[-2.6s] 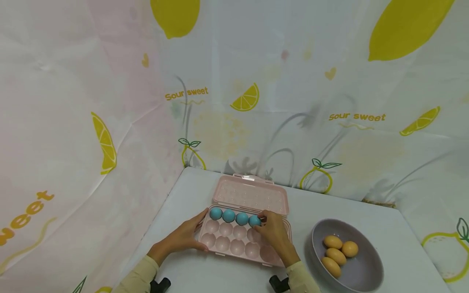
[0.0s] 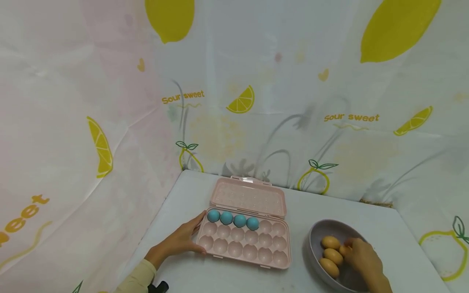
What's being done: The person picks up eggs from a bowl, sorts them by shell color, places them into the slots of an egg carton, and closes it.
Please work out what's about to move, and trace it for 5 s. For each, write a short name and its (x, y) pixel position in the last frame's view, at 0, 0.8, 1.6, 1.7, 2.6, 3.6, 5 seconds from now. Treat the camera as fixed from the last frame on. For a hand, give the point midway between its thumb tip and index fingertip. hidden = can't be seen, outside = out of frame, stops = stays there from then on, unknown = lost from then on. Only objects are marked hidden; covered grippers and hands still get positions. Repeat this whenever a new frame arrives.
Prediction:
brown egg: (344, 251) (340, 250) (339, 247) (338, 244) (324, 223) (272, 216) (216, 221)
right hand: (340, 248) (342, 256) (341, 254) (339, 252) (320, 224) (267, 218) (211, 223)

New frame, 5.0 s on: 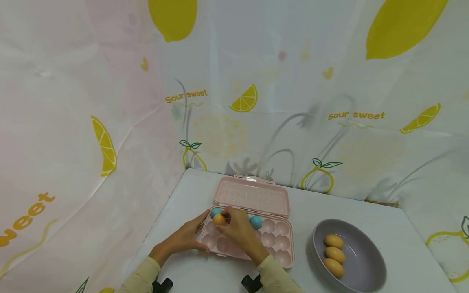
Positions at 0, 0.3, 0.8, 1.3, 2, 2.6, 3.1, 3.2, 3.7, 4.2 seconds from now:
brown egg: (219, 220) (216, 222) (213, 226) stops
right hand: (214, 222) (210, 224) (207, 227) (207, 227) (229, 220) (280, 217) (313, 228) (318, 231) (329, 243) (331, 251)

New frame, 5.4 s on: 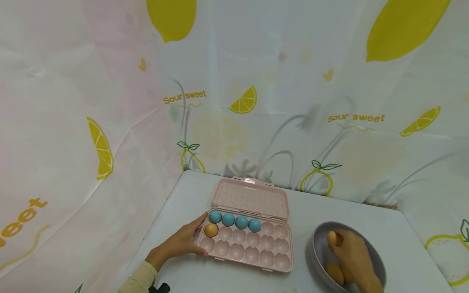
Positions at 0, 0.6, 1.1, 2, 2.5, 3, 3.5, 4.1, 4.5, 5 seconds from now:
brown egg: (333, 238) (323, 227) (300, 221) (256, 220) (239, 223) (230, 228) (224, 233) stops
right hand: (330, 241) (319, 228) (297, 222) (252, 221) (235, 224) (226, 229) (221, 234) (222, 233) (233, 227) (253, 221)

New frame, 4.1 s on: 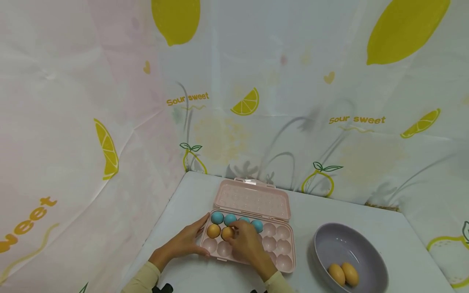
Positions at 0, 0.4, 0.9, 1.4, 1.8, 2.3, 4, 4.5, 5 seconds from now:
right hand: (224, 233) (235, 227) (255, 222) (282, 223) (301, 225) (325, 244) unknown

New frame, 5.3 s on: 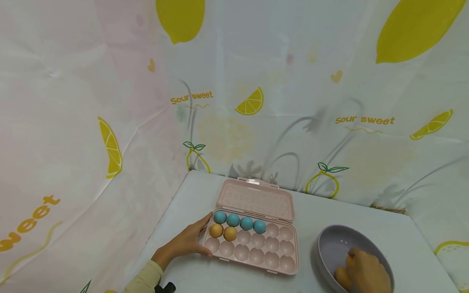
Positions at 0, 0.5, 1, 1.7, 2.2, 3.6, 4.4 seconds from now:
brown egg: (350, 261) (338, 248) (313, 232) (279, 227) (256, 229) (243, 237) (244, 237)
right hand: (345, 259) (334, 247) (310, 232) (273, 228) (251, 229) (244, 239) (287, 243)

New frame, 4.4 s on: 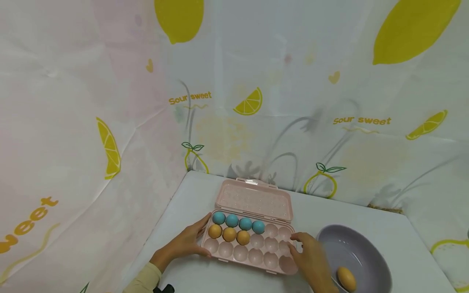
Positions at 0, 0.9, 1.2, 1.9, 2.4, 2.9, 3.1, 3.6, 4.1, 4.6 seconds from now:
brown egg: (346, 279) (346, 279) (346, 273) (344, 271) (345, 268) (339, 259) (338, 252) (324, 241) (297, 236) (269, 236)
right hand: (286, 243) (336, 267) (340, 268) (339, 269) (341, 264) (334, 256) (332, 250) (318, 240) (291, 236) (263, 237)

